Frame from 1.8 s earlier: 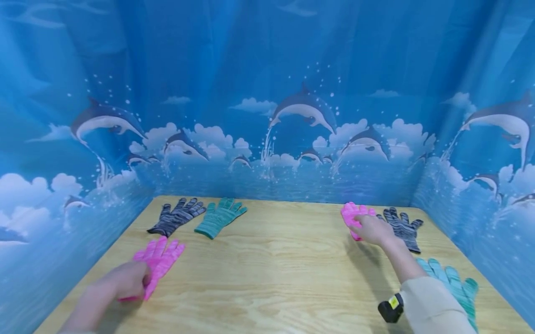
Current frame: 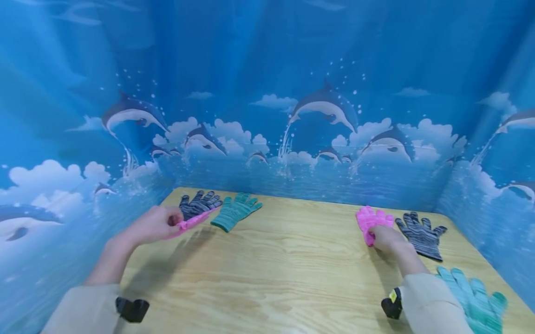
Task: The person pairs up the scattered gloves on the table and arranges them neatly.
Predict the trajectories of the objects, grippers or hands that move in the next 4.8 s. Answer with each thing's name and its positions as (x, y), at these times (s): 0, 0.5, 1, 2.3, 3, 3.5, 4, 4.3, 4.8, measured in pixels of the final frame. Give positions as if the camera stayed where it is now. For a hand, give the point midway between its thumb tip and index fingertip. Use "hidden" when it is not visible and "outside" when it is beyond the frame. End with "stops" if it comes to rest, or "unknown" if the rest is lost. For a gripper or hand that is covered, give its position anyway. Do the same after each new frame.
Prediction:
pink knit glove: (193, 222) (201, 224) (203, 221) (207, 236) (217, 258) (217, 266) (212, 276) (186, 287) (186, 287)
pink knit glove: hidden (374, 225) hidden (360, 206) (324, 212) (301, 219) (281, 227) (269, 229) (238, 229)
left hand: (181, 230) (186, 231) (187, 232) (192, 242) (195, 267) (198, 281) (195, 289) (194, 276) (187, 270)

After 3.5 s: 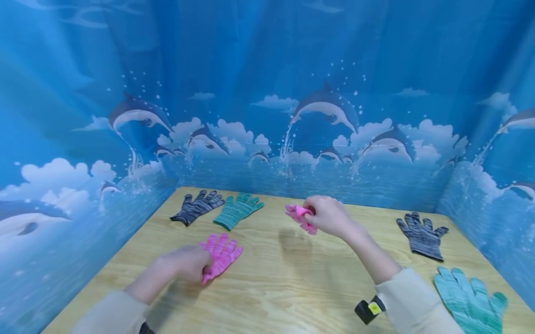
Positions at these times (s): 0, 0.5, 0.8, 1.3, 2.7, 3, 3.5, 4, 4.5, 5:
pink knit glove: (218, 258) (213, 267) (189, 275) (189, 275) (189, 275) (189, 275) (189, 275) hidden hidden hidden
pink knit glove: (302, 217) (282, 225) (270, 227) (240, 227) (211, 250) (210, 250) (211, 253) (209, 258) stops
left hand: (200, 278) (197, 286) (197, 273) (190, 267) (193, 253) stops
right hand: (304, 216) (285, 223) (273, 225) (245, 227) (199, 269) (199, 269) (196, 273) (197, 283) (196, 291) (202, 296)

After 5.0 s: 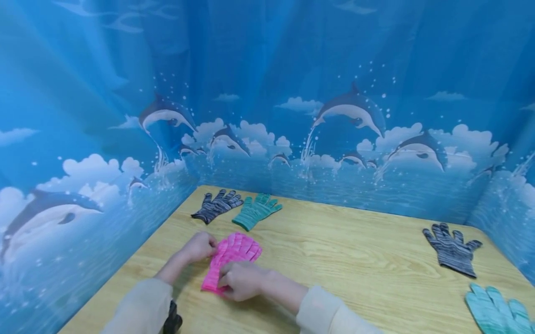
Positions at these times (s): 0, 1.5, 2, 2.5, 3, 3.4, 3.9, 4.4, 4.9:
right hand: (221, 294) (229, 282) (253, 253) (251, 254) (253, 260) (255, 259) (251, 262) (239, 271) (246, 273)

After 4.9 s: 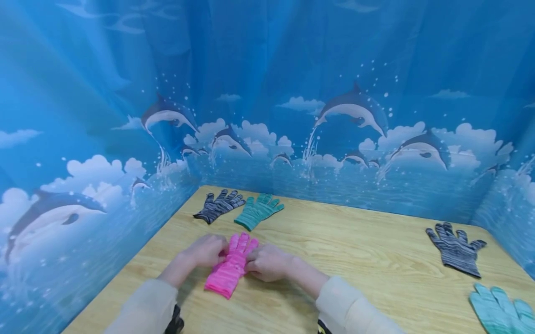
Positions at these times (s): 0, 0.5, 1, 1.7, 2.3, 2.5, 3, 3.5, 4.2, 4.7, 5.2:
left hand: (225, 259) (228, 258) (230, 262) (230, 263) (230, 263) (231, 263) (230, 264) (229, 246) (232, 238) (233, 239) (232, 234)
right hand: (248, 273) (258, 255) (254, 243) (249, 242) (251, 243) (252, 242) (252, 252) (248, 251) (242, 257) stops

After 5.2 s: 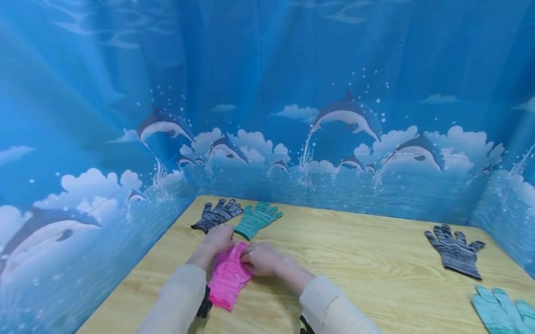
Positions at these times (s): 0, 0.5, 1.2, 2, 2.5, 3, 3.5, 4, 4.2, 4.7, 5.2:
left hand: (230, 243) (231, 244) (228, 291) (227, 296) (231, 293) (226, 248) (229, 254) (230, 255) (231, 254) (229, 248) (234, 246)
right hand: (241, 266) (240, 266) (241, 266) (240, 265) (243, 262) (244, 250) (241, 251) (243, 248) (244, 251) (241, 255) (243, 259)

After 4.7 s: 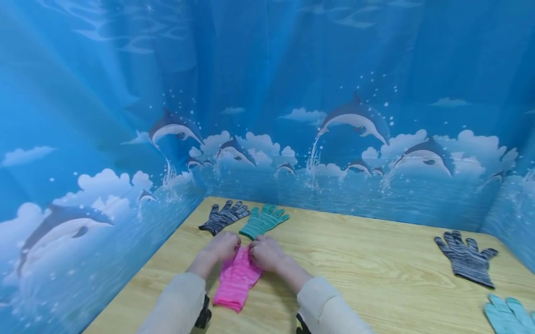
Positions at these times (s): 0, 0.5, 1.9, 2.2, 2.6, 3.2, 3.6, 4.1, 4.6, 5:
left hand: (236, 249) (241, 247) (241, 254) (248, 257) (247, 258) (256, 264) (257, 267) (263, 277) (260, 281) (251, 282)
right hand: (248, 256) (249, 260) (257, 254) (262, 258) (263, 259) (265, 259) (265, 259) (272, 267) (270, 266) (261, 273)

